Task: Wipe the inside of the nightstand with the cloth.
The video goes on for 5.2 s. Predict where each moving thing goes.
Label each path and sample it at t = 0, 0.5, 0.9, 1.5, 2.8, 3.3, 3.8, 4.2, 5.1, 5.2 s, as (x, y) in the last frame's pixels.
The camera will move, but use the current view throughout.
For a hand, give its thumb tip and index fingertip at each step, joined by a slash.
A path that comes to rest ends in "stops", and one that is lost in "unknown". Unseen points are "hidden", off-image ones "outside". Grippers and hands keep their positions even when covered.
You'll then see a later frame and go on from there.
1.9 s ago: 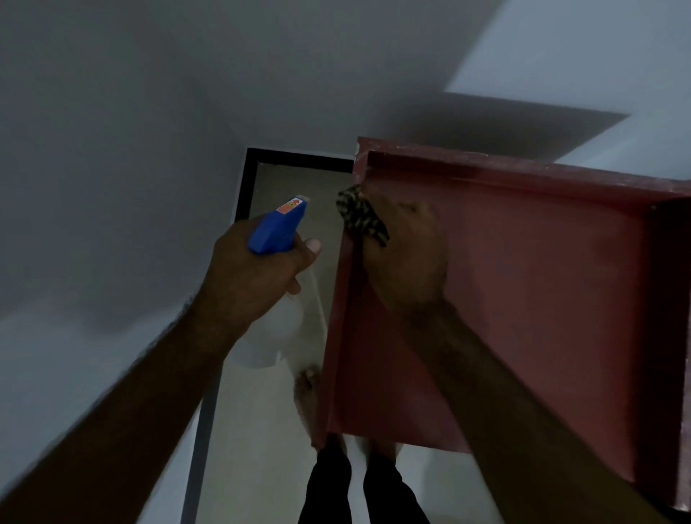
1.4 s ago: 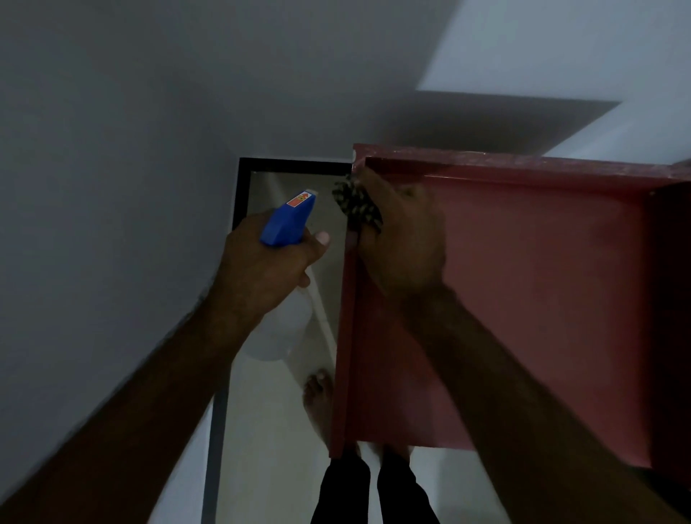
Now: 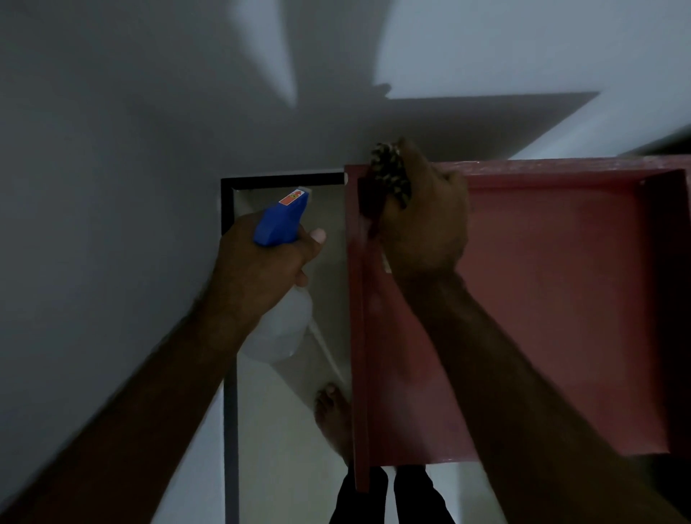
spray bottle with blue nozzle: (280, 224) (314, 224) (380, 212) (438, 188) (370, 164) (393, 163) (422, 169) (442, 169) (497, 168) (503, 169)
checkered cloth: (390, 176) (471, 211) (522, 268) (515, 276) (443, 175) (469, 177) (489, 179) (528, 178) (569, 178) (571, 177)
left hand: (317, 233)/(299, 247) (363, 239)/(336, 258) (425, 229)/(395, 235) (492, 207)/(461, 197) (421, 173)/(400, 185) (447, 169)/(420, 177) (481, 177)/(450, 196) (497, 178)/(467, 196) (541, 180)/(525, 182) (546, 181)/(530, 179)
right hand: (393, 186)/(408, 140) (464, 215)/(495, 167) (512, 270)/(565, 223) (507, 282)/(545, 236) (443, 201)/(460, 150) (465, 203)/(483, 151) (493, 199)/(516, 153) (527, 198)/(553, 154) (565, 200)/(595, 152) (568, 199)/(598, 151)

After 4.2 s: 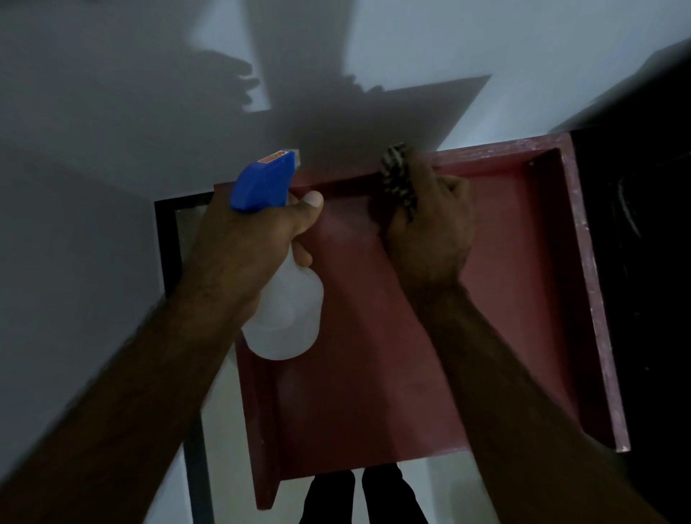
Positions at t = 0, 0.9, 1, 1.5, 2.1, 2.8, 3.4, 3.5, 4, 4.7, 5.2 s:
spray bottle with blue nozzle: (263, 187) (318, 179) (326, 179) (348, 179) (378, 190) (425, 203) (455, 194) (457, 193) (476, 193) (536, 202) (544, 227)
checkered cloth: (397, 177) (439, 172) (441, 170) (470, 166) (467, 169) (503, 162) (533, 153) (515, 156) (553, 165) (625, 140) (609, 151)
left hand: (322, 189)/(301, 210) (373, 184)/(351, 189) (378, 185)/(356, 185) (405, 188)/(383, 181) (438, 200)/(410, 192) (486, 217)/(441, 208) (512, 202)/(477, 200) (517, 203)/(477, 198) (535, 205)/(494, 198) (590, 225)/(548, 210) (593, 257)/(564, 232)
right hand: (402, 196)/(414, 150) (441, 194)/(456, 143) (444, 192)/(460, 142) (467, 184)/(486, 137) (465, 191)/(478, 147) (508, 189)/(535, 134) (530, 190)/(565, 124) (517, 194)/(549, 128) (552, 186)/(564, 133) (626, 144)/(634, 90) (609, 152)/(612, 97)

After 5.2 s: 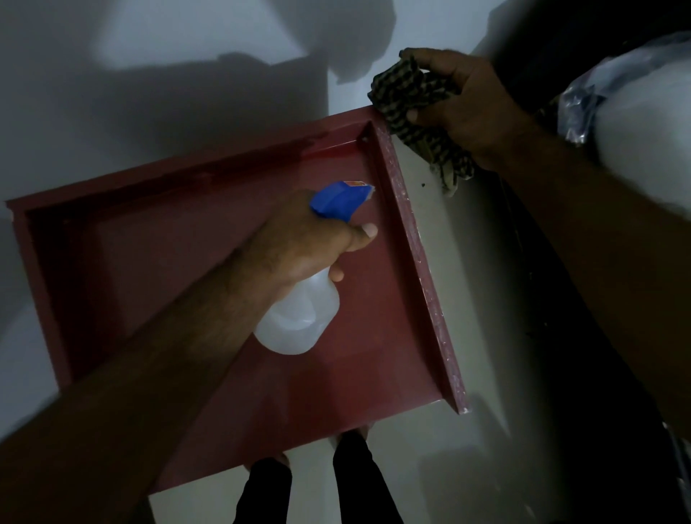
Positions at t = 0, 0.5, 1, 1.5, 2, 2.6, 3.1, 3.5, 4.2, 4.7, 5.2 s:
spray bottle with blue nozzle: (339, 203) (321, 217) (313, 220) (327, 238) (318, 273) (330, 313) (342, 357) (351, 394) (383, 492) outside outside
checkered cloth: (416, 117) (407, 136) (399, 136) (410, 171) (418, 204) (428, 245) (434, 283) (449, 323) (463, 382) (473, 408) (477, 434)
left hand: (381, 228)/(368, 206) (370, 238)/(354, 205) (362, 237)/(350, 202) (372, 262)/(354, 245) (364, 300)/(345, 276) (376, 337)/(348, 340) (394, 381)/(363, 381) (405, 419)/(370, 415) (436, 510)/(403, 509) outside outside/(427, 512)
right hand: (415, 119)/(403, 62) (416, 150)/(392, 98) (403, 149)/(385, 106) (418, 179)/(395, 131) (432, 214)/(408, 161) (444, 256)/(421, 206) (454, 295)/(430, 240) (461, 328)/(440, 277) (483, 394)/(463, 345) (489, 423)/(470, 375) (477, 435)/(483, 405)

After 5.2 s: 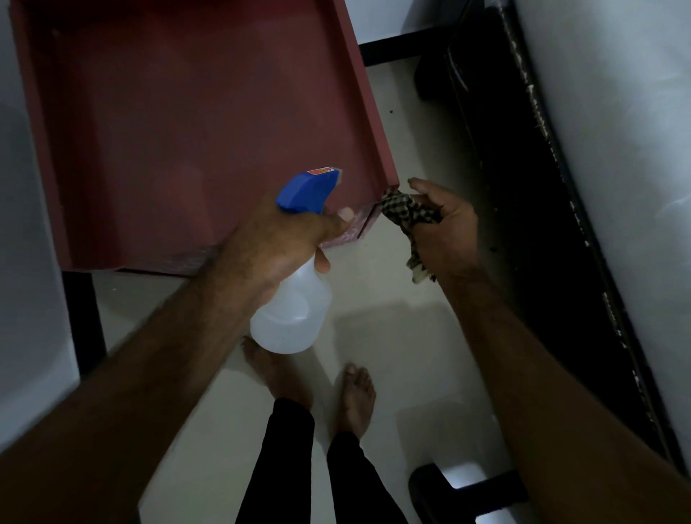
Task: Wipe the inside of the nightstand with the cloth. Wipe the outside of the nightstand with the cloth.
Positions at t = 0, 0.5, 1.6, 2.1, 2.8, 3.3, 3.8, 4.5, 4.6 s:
spray bottle with blue nozzle: (308, 193) (291, 225) (144, 430) (151, 380) (117, 388) (83, 388) (106, 380) (112, 384) (107, 384)
checkered cloth: (409, 217) (409, 236) (293, 329) (279, 299) (261, 314) (273, 314) (265, 316) (231, 325) (199, 314)
left hand: (360, 211)/(341, 189) (339, 241)/(318, 250) (183, 423)/(184, 420) (183, 370)/(182, 377) (148, 378)/(149, 375) (115, 372)/(113, 377) (133, 370)/(137, 375) (136, 376)/(142, 377) (132, 377)/(139, 376)
right hand: (409, 216)/(412, 186) (410, 239)/(431, 205) (298, 323)/(283, 316) (282, 290)/(276, 276) (261, 313)/(263, 291) (274, 310)/(279, 289) (266, 313)/(272, 292) (219, 325)/(247, 290) (191, 322)/(224, 282)

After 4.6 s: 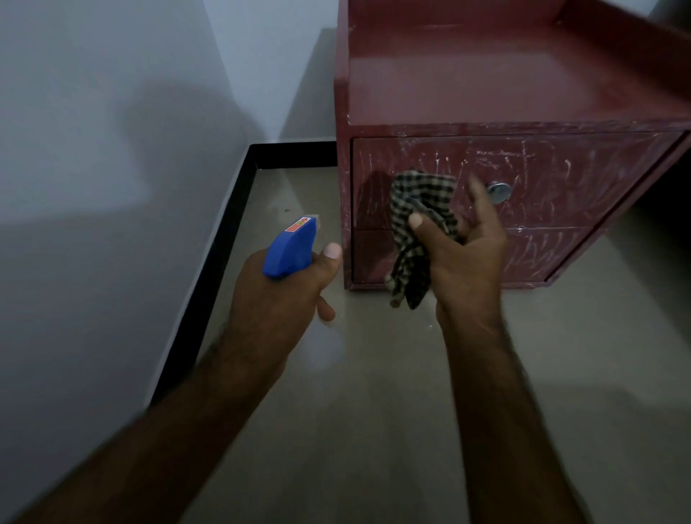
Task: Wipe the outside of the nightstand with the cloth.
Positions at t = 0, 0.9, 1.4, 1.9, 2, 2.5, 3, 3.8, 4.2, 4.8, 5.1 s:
spray bottle with blue nozzle: (290, 251) (285, 213) (270, 200) (256, 197) (253, 198) (264, 214) (275, 224) (274, 225) (273, 225) (286, 230) (307, 240)
checkered cloth: (417, 225) (378, 145) (361, 139) (350, 148) (351, 141) (351, 157) (350, 171) (351, 193) (351, 211) (391, 285) (412, 276)
left hand: (333, 244)/(324, 268) (333, 203)/(317, 216) (324, 192)/(305, 203) (309, 187)/(288, 199) (307, 189)/(286, 200) (311, 208)/(298, 216) (318, 221)/(303, 231) (318, 223)/(304, 231) (315, 224)/(310, 235) (328, 229)/(322, 238) (350, 241)/(338, 254)
right hand: (415, 218)/(471, 180) (375, 151)/(411, 110) (352, 135)/(395, 93) (343, 139)/(380, 100) (342, 134)/(382, 94) (346, 152)/(384, 115) (345, 170)/(385, 133) (345, 193)/(386, 159) (347, 206)/(384, 179) (396, 273)/(419, 252) (428, 266)/(413, 260)

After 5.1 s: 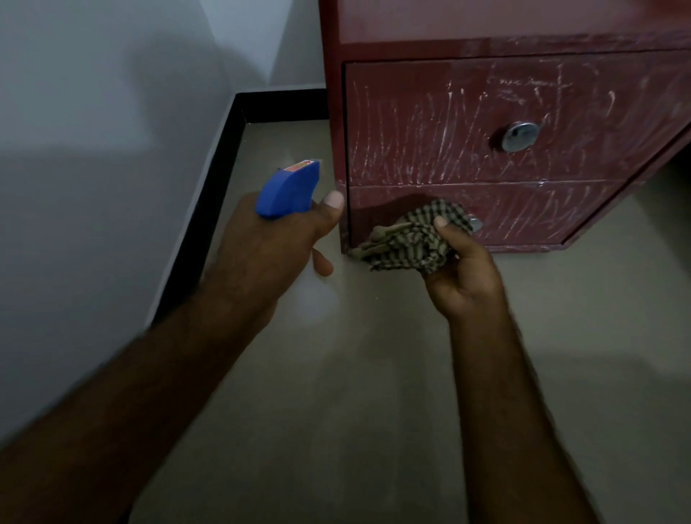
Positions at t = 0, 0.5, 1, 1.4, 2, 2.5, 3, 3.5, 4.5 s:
spray bottle with blue nozzle: (287, 192) (308, 193) (283, 175) (274, 172) (266, 166) (269, 167) (272, 168) (270, 172) (283, 177)
checkered cloth: (416, 239) (435, 238) (395, 152) (362, 123) (366, 125) (377, 153) (389, 163) (396, 176) (432, 137)
left hand: (341, 194)/(326, 210) (358, 191)/(344, 197) (337, 174)/(320, 184) (328, 168)/(309, 173) (325, 162)/(300, 157) (331, 166)/(313, 167) (331, 164)/(312, 164) (329, 169)/(312, 166) (344, 173)/(326, 172)
right hand: (434, 226)/(417, 220) (446, 230)/(430, 218) (387, 148)/(440, 113) (350, 109)/(410, 103) (362, 109)/(408, 118) (373, 126)/(414, 139) (385, 136)/(416, 153) (393, 147)/(410, 167) (432, 117)/(453, 132)

